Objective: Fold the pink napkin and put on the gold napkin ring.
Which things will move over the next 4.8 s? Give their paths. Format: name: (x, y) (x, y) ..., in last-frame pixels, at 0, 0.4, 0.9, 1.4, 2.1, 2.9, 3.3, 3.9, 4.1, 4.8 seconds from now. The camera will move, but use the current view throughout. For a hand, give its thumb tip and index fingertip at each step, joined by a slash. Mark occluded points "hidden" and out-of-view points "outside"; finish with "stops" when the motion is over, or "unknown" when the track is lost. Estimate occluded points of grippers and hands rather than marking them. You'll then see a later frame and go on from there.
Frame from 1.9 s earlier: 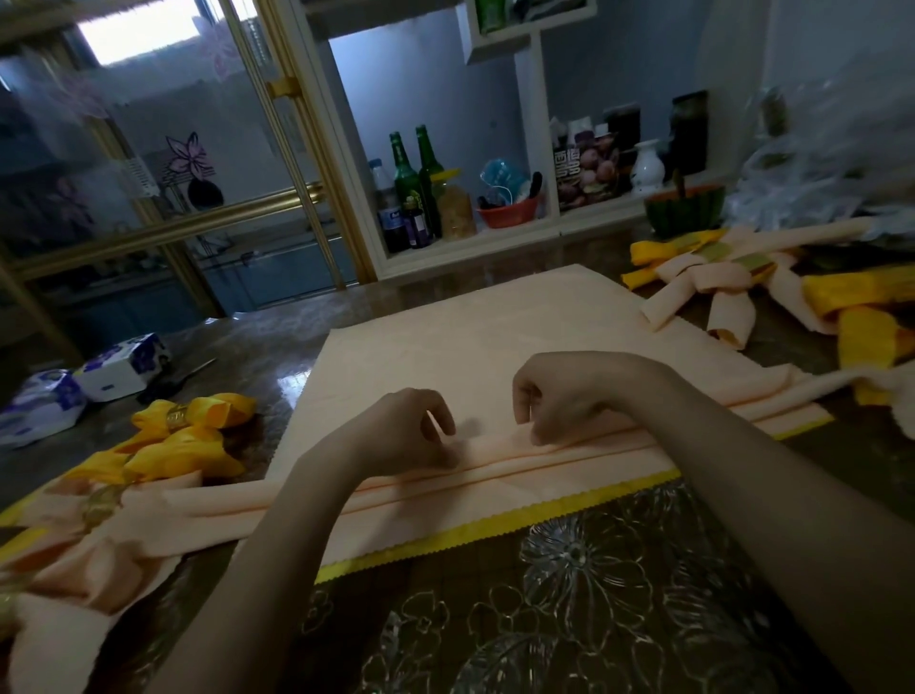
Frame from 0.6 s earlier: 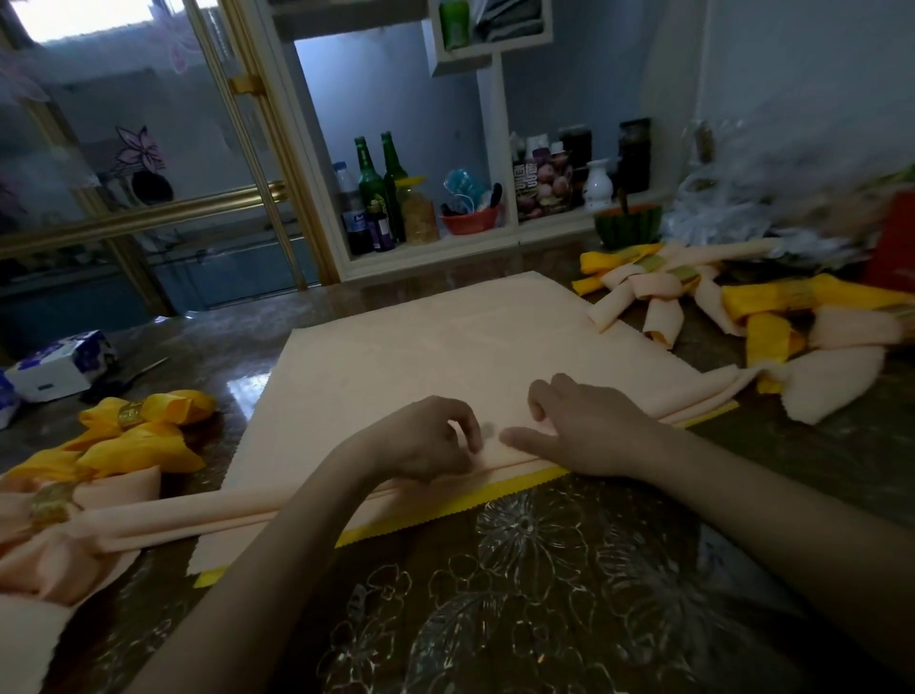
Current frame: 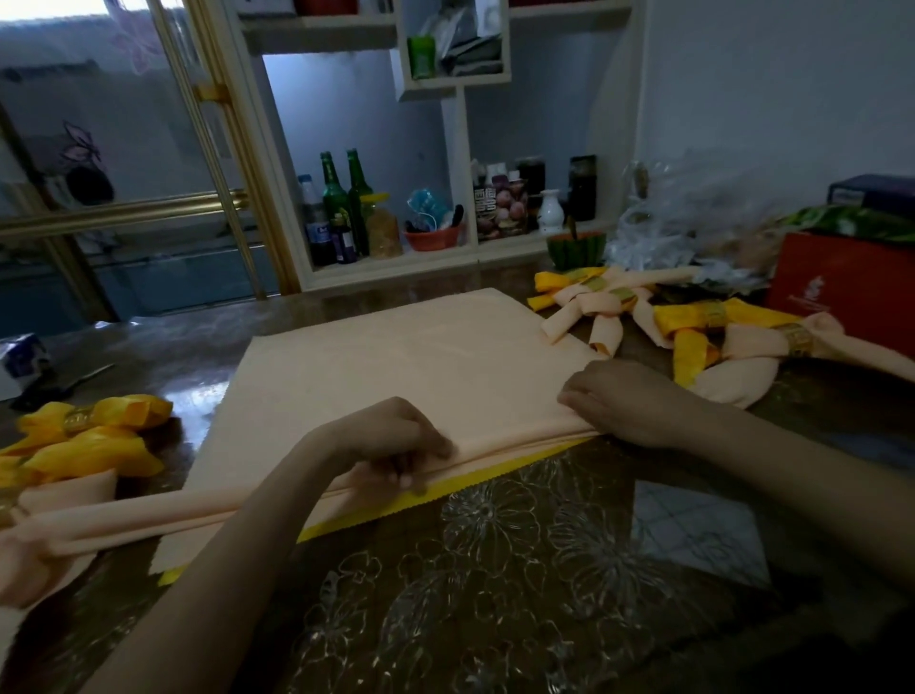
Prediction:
pink napkin: (465, 451) (463, 453) (428, 474) (435, 473) (430, 440) (418, 423) (427, 398) (474, 452) (476, 454) (476, 444)
left hand: (451, 445)/(439, 458) (456, 405)/(448, 462) (447, 452)/(445, 457) (426, 457)/(432, 454) (405, 434)/(390, 433) (349, 440)/(339, 445) (398, 371)/(402, 371) (462, 423)/(466, 444) (469, 427)/(440, 411) (463, 488)/(461, 459)
right hand: (556, 395)/(551, 392) (533, 455)/(557, 460) (421, 450)/(419, 465) (426, 463)/(413, 450) (452, 430)/(455, 420) (467, 429)/(448, 433) (469, 433)/(454, 438) (443, 422)/(451, 435) (465, 455)/(463, 442) (478, 449)/(488, 451)

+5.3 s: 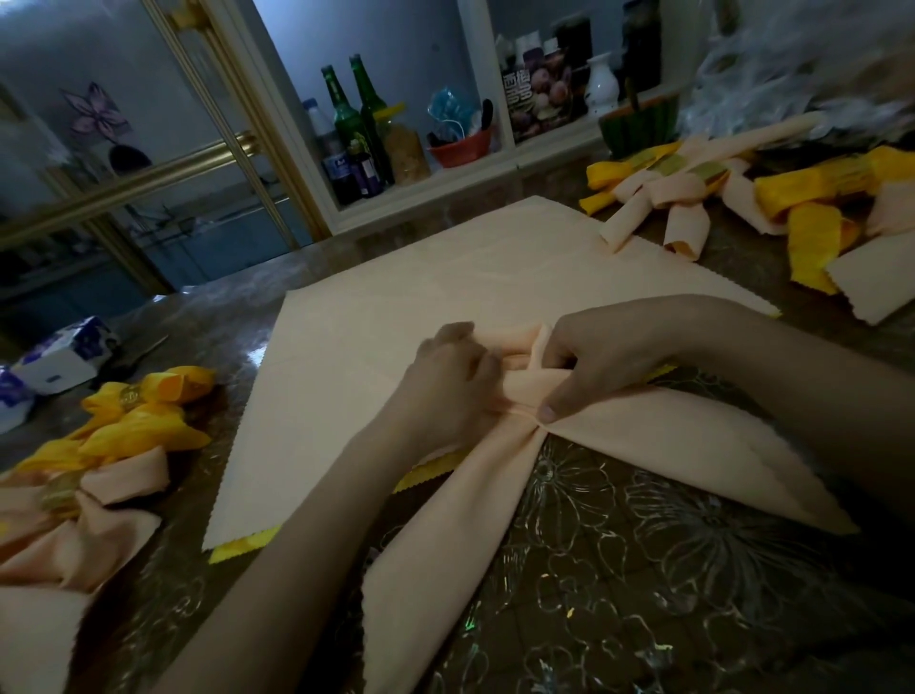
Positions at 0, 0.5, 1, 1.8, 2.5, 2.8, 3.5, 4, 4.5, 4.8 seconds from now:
pink napkin: (523, 393) (515, 389) (510, 348) (644, 262) (636, 268) (633, 271) (532, 364) (461, 348) (462, 352) (460, 345)
gold napkin ring: hidden hidden hidden hidden hidden (823, 64) (571, 303) (591, 336) (578, 340) (588, 323)
left hand: (496, 349)/(497, 356) (469, 339)/(464, 305) (462, 295)/(458, 265) unknown
right hand: (528, 412)/(548, 404) (526, 406)/(520, 379) (521, 347)/(508, 347) (674, 220)/(662, 193) (891, 100)/(888, 117) (830, 47)/(824, 55) (561, 312)/(559, 311) (577, 314)/(590, 305) (572, 331)/(556, 340) (586, 308)/(565, 320)

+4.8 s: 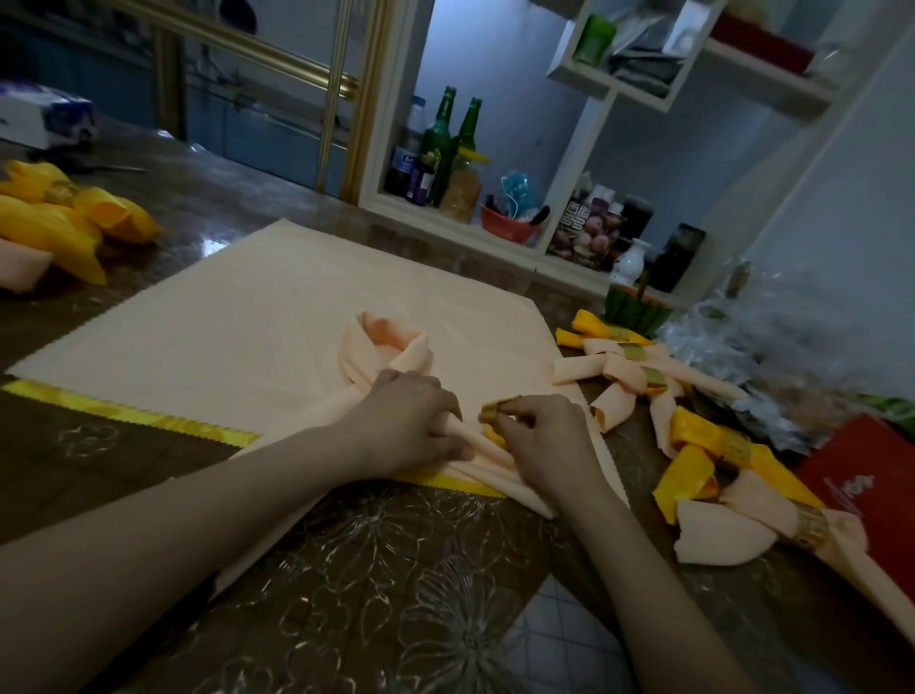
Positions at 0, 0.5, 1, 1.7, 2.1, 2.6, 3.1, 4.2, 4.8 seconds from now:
pink napkin: (386, 365) (385, 348) (387, 355) (400, 346) (463, 405) (443, 396) (398, 387) (372, 386) (398, 377)
gold napkin ring: (495, 421) (506, 380) (480, 411) (466, 396) (449, 378) (430, 371) (437, 362) (407, 395) (425, 371)
left hand: (480, 438)/(468, 411) (454, 388)/(473, 378) (474, 419)/(471, 385) (469, 418)/(476, 370) (452, 397)/(466, 340) (436, 385)/(448, 332) (444, 395)/(444, 316) (424, 345)/(391, 347) (407, 354)/(412, 332)
right hand: (501, 408)/(480, 406) (505, 387)/(492, 375) (476, 397)/(464, 395) (482, 393)/(474, 393) (500, 393)/(483, 399) (504, 409)/(490, 386) (425, 365)/(424, 392) (414, 384)/(403, 391) (439, 361)/(422, 364)

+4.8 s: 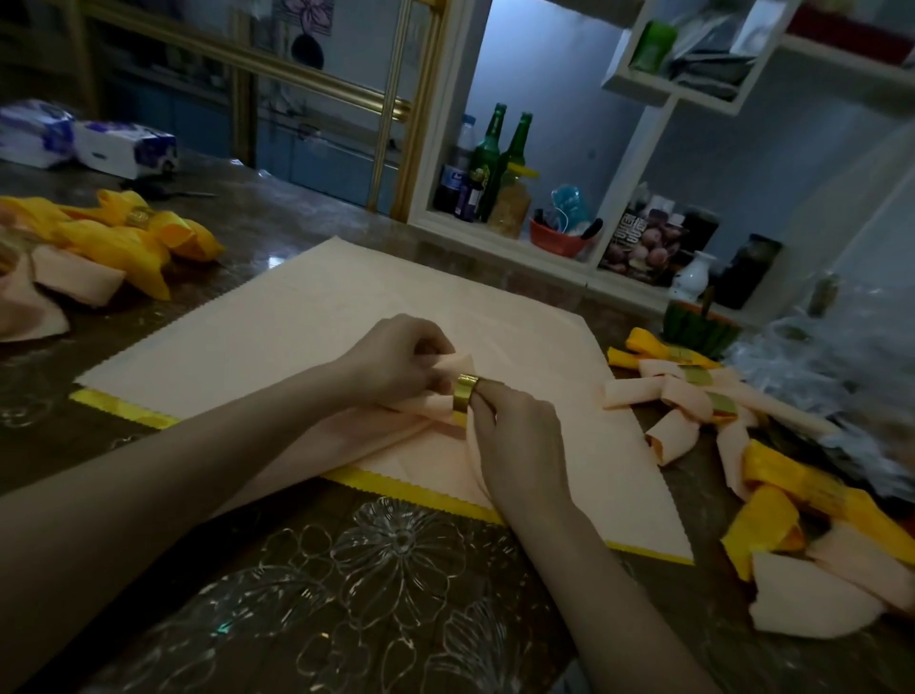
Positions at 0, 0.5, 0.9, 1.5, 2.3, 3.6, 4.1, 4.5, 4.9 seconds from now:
pink napkin: (436, 398) (445, 420) (469, 439) (474, 391) (502, 374) hidden (483, 375) (492, 360) (476, 414)
gold napkin ring: (465, 392) (470, 400) (466, 392) (449, 369) (484, 346) hidden (484, 344) (486, 333) (457, 394)
left hand: (446, 374)/(453, 351) (448, 394)/(467, 371) (468, 398)/(494, 336) (459, 393)/(479, 336) (491, 375)/(472, 278) unknown
right hand: (479, 382)/(462, 385) (479, 402)/(453, 409) (473, 395)/(464, 419) (489, 366)/(484, 360) (528, 364)/(526, 343) unknown

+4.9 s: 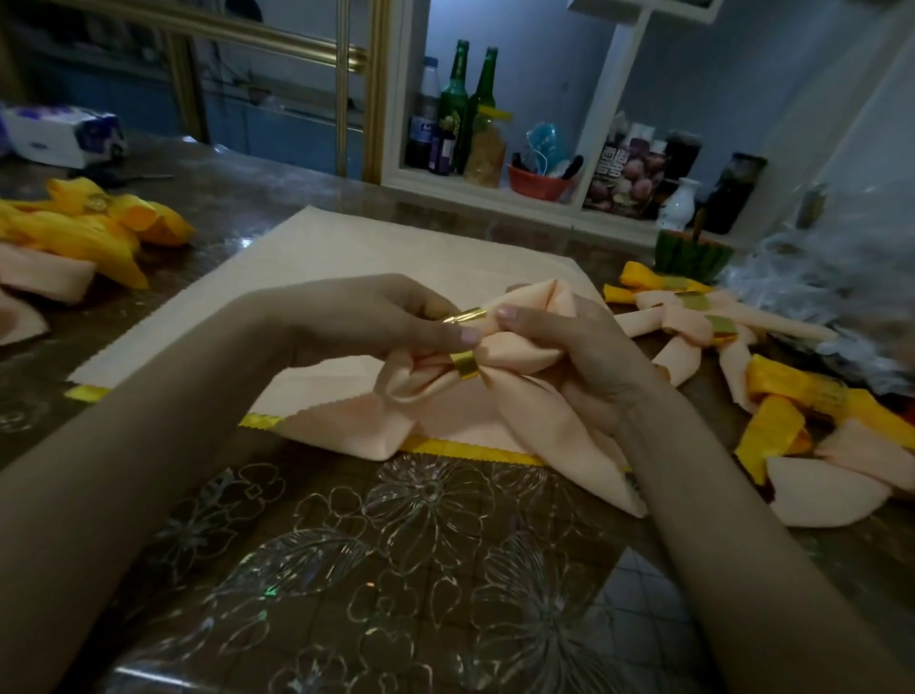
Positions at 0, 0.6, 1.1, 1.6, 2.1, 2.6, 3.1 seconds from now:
pink napkin: (486, 358) (535, 361) (521, 326) (526, 312) (534, 316) (522, 323) (529, 323)
gold napkin ring: (465, 341) (501, 332) (482, 303) (522, 276) (525, 282) (510, 289) (515, 293)
left hand: (478, 342)/(485, 359) (508, 360)/(525, 285) (500, 332)/(499, 255) (522, 301)/(475, 189) (516, 281)/(516, 297) (492, 297)/(501, 311) (482, 281)/(488, 289)
right hand: (500, 315)/(497, 295) (532, 288)/(513, 299) (516, 305)/(505, 285) (550, 257)/(523, 268) (554, 255)/(516, 274) (484, 341)/(482, 304) (527, 353)/(524, 318)

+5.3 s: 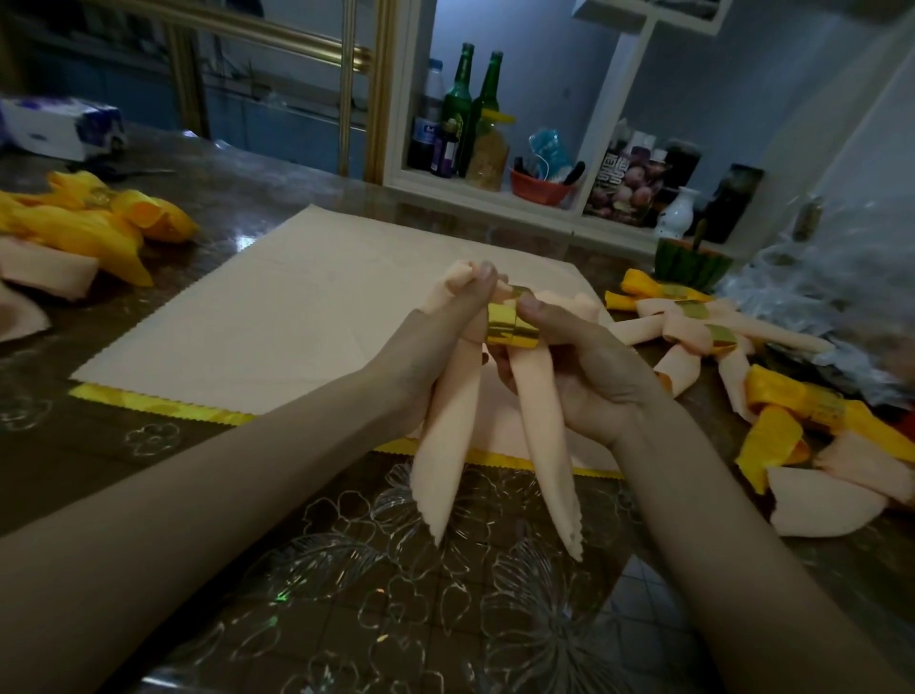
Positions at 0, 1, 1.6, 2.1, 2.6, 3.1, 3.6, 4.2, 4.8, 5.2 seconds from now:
pink napkin: (515, 341) (544, 306) (535, 298) (525, 322) (513, 347) (876, 491) (865, 526) (862, 548) stops
gold napkin ring: (510, 322) (540, 303) (526, 301) (521, 311) (528, 324) outside outside outside stops
pink napkin bow with gold ring: (698, 310) (698, 310) (698, 310) (698, 310) (698, 310) (698, 310) (698, 310) (698, 310) (714, 318) (677, 313)
gold napkin ring: hidden hidden hidden hidden hidden hidden hidden hidden (776, 367) (848, 357)
left hand: (496, 272)/(515, 293) (505, 288)/(523, 281) (495, 297)/(512, 288) (487, 290)/(494, 302) (498, 321)/(512, 336) (555, 420)/(587, 430) (534, 403)/(567, 428) (638, 381)/(673, 374) (785, 310)/(791, 299) (755, 364)/(736, 362)
right hand: (517, 309)/(498, 301) (547, 285)/(522, 289) (538, 303)/(524, 285) (537, 289)/(503, 304) (481, 348)/(485, 348) (855, 500)/(861, 472) outside outside (799, 355)/(799, 340) (849, 341)/(847, 332)

